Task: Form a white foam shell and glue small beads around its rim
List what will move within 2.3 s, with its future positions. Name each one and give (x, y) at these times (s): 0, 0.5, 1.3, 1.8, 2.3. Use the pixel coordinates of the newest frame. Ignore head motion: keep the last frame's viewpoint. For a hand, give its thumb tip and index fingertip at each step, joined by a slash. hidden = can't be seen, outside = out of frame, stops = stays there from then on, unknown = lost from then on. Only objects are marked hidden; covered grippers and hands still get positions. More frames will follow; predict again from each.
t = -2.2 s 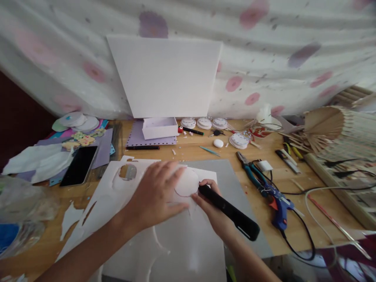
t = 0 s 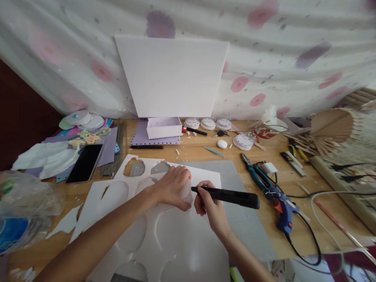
white foam sheet with many round holes: (150, 226) (151, 225) (150, 225) (146, 226) (127, 242)
black utility knife: (227, 196) (226, 199) (227, 209) (209, 196) (215, 183)
left hand: (187, 205)/(189, 183) (188, 203)/(189, 183) (187, 202)/(188, 183) (186, 202)/(190, 173) (135, 161)/(131, 150)
right hand: (200, 186)/(200, 188) (199, 187)/(200, 191) (200, 194)/(201, 194) (222, 186)/(209, 173) (206, 196)/(204, 187)

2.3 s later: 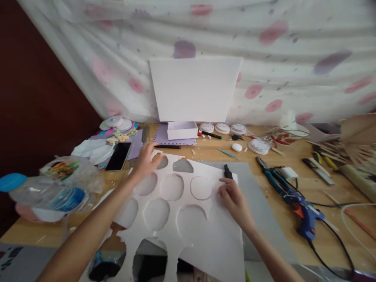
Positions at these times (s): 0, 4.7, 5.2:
left hand: (159, 155)/(156, 145) (117, 159)/(122, 156) (132, 156)/(118, 153)

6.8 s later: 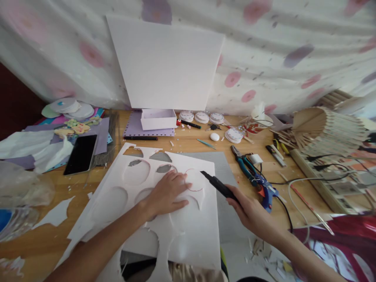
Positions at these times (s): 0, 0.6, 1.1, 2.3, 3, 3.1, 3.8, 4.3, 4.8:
white foam sheet with many round holes: (144, 202) (140, 201) (139, 202) (137, 198) (135, 200) (134, 200) (132, 202) (132, 193) (161, 165)
black utility knife: (223, 189) (202, 197) (205, 197) (217, 192) (217, 187) (216, 187) (228, 195) (220, 195) (218, 190)
white foam sheet with two holes: (179, 215) (179, 215) (179, 215) (173, 206) (154, 206) stops
left hand: (188, 203)/(192, 186) (188, 194)/(183, 166) (189, 194)/(183, 166) (186, 202)/(188, 172) unknown
right hand: (229, 199)/(223, 189) (210, 209)/(199, 190) (216, 208)/(197, 191) (225, 196)/(208, 194) (226, 189)/(211, 190) (226, 189)/(211, 190) (227, 204)/(222, 192) (219, 202)/(217, 192) (216, 196)/(214, 188)

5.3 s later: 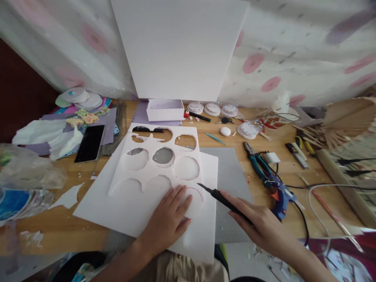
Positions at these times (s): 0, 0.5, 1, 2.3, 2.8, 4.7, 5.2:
black utility knife: (227, 203) (215, 195) (216, 197) (215, 219) (212, 221) (232, 179) (232, 179)
right hand: (235, 213)/(222, 191) (227, 203)/(209, 187) (230, 204)/(211, 188) (227, 241)/(222, 211) (220, 245)/(216, 215) (209, 195)/(205, 177) (214, 193)/(211, 176)

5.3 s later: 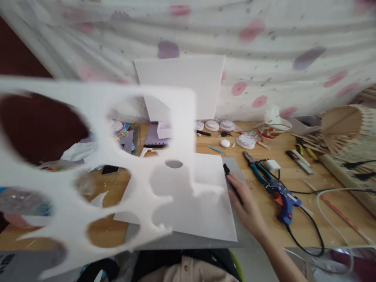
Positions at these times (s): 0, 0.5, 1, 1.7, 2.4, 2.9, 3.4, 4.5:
white foam sheet with many round holes: hidden (207, 224) (201, 217) (202, 222) (203, 220) (197, 207) (196, 203) (195, 203)
black utility knife: (235, 186) (235, 186) (235, 186) (235, 186) (245, 150) (217, 178) (214, 183) (212, 194)
right hand: (232, 193)/(229, 178) (222, 173)/(218, 161) (182, 174)/(187, 176) (221, 163)/(227, 164) (232, 140)/(229, 133) (195, 162)/(196, 152) (191, 169)/(190, 163) (188, 175)/(184, 168)

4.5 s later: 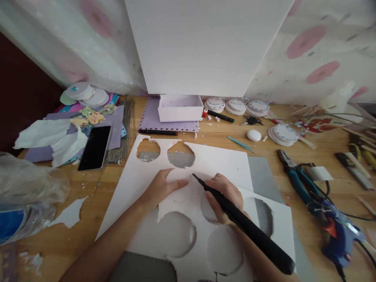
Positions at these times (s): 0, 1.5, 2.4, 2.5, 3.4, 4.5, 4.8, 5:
white foam sheet with many round holes: (220, 247) (222, 248) (221, 251) (221, 251) (226, 265) (230, 269) (229, 267) (231, 271)
black utility knife: (244, 224) (264, 232) (236, 240) (236, 240) (214, 196) (218, 206) stops
left hand: (191, 180)/(187, 175) (189, 179)/(187, 176) (188, 178)/(187, 174) (188, 178)/(187, 174) (176, 210)/(174, 199) (178, 203)/(176, 203) (178, 203)/(177, 202) (179, 205)/(176, 207)
right hand: (208, 193)/(204, 186) (217, 186)/(218, 182) (199, 195)/(201, 195) (199, 195)/(201, 195) (224, 177)/(208, 169) (176, 185)/(171, 184) (178, 191)/(175, 186) (178, 193)/(180, 190)

